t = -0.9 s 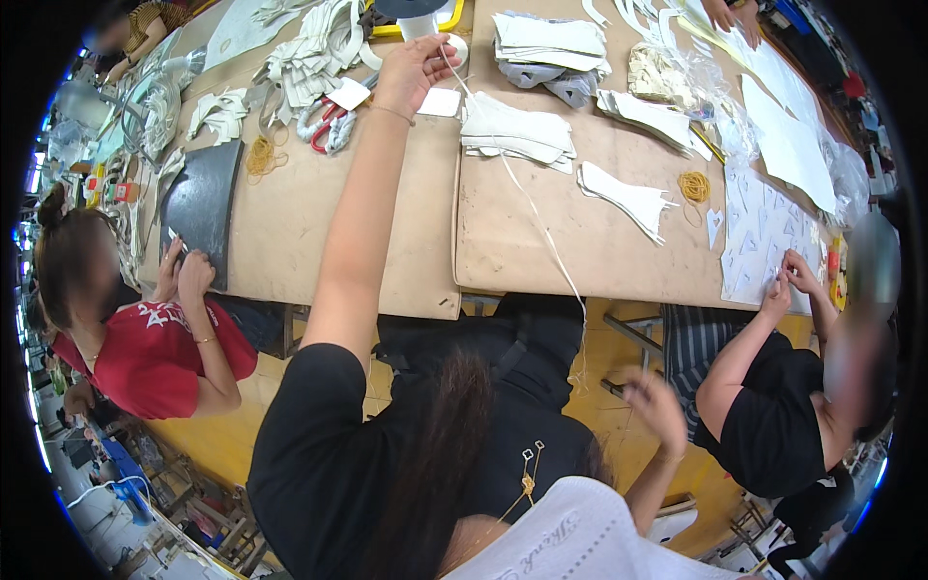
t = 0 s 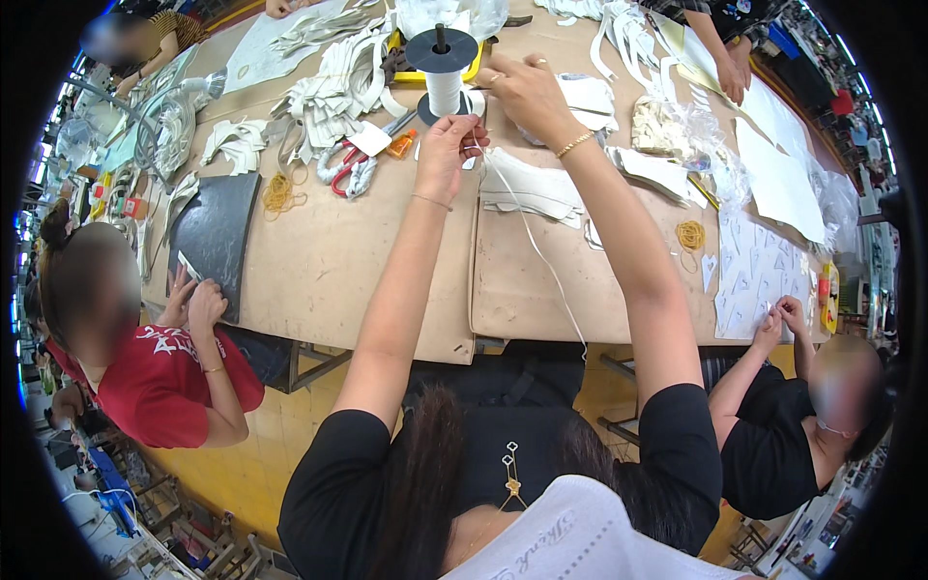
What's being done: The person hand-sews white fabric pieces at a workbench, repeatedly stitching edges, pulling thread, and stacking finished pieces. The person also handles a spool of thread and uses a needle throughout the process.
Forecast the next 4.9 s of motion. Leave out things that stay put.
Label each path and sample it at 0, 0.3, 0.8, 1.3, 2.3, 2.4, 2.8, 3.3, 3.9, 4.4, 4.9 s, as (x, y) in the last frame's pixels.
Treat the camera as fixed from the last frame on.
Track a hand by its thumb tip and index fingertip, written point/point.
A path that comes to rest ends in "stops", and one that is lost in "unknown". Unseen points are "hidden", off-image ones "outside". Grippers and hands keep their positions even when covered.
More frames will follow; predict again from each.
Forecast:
thin white tape strip: (534, 244) (535, 252) (533, 247) (529, 244) (527, 263) (527, 262) (561, 274) (691, 462) (662, 402) (619, 329) (557, 327)
small black thread snips: (481, 87) (502, 99) (471, 95) (467, 96) (521, 82) (533, 90) (643, 201) (791, 535) (539, 234) (662, 263) (543, 281)
white fabric piece: (531, 181) (531, 181) (531, 181) (531, 181) (531, 181) (531, 181) (531, 181) (531, 181) (532, 180) (532, 304) (513, 301)
left hand: (468, 117)/(475, 120) (464, 117)/(472, 122) (467, 117)/(469, 122) (464, 118)/(472, 123) (478, 141)/(484, 146) (481, 142)/(486, 145) (523, 144)/(530, 131) (495, 176)/(481, 159) (504, 177)/(493, 161) (516, 298)/(510, 279) (493, 314)/(502, 298)
right hand: (495, 86)/(482, 78) (511, 102)/(504, 92) (481, 92)/(468, 85) (480, 92)/(469, 88) (480, 96)/(489, 85) (498, 90)/(519, 77) (597, 194)/(592, 186) (814, 480)/(811, 484) (536, 242)/(542, 232) (642, 255)/(637, 257) (518, 288)/(521, 294)

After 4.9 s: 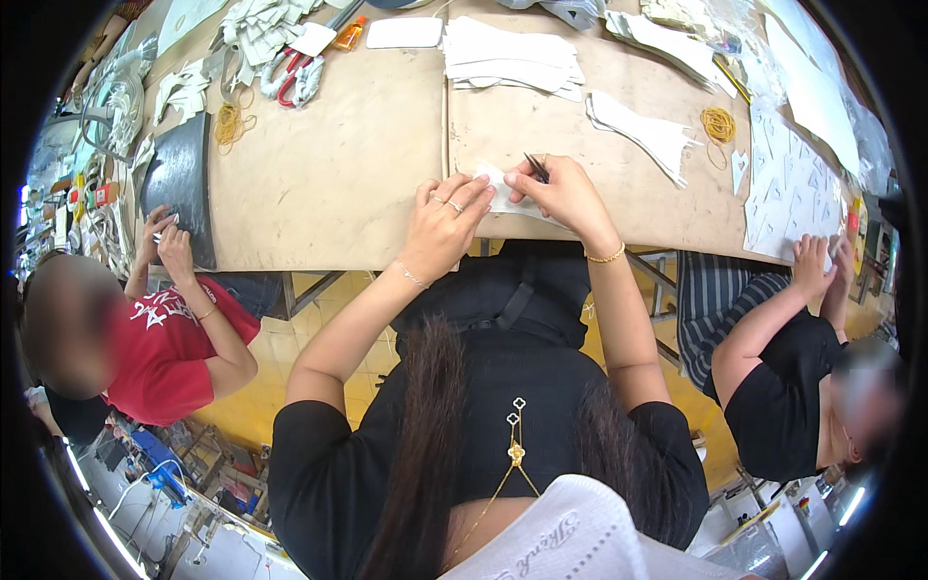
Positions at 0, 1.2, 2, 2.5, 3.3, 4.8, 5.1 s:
thin white tape strip: (558, 223) (554, 207) (571, 220) (604, 240) (578, 213) (567, 189) (554, 154)
small black thread snips: (538, 168) (582, 200) (574, 186) (611, 192) (590, 229) (576, 239) (590, 164)
white fabric piece: (505, 193) (515, 202) (517, 201) (520, 204) (518, 205) (526, 168) (490, 194)
left hand: (481, 210)/(489, 190) (488, 208)/(498, 172) (517, 232)/(533, 195) (529, 230)/(541, 195) (535, 240)/(565, 201) (526, 179)/(552, 161) (498, 159)/(498, 133)
right hand: (508, 178)/(513, 184) (556, 204)/(563, 215) (553, 200)/(564, 202) (583, 204)/(598, 209) (586, 231)/(587, 220) (584, 246)/(573, 202) (568, 161)/(572, 140)

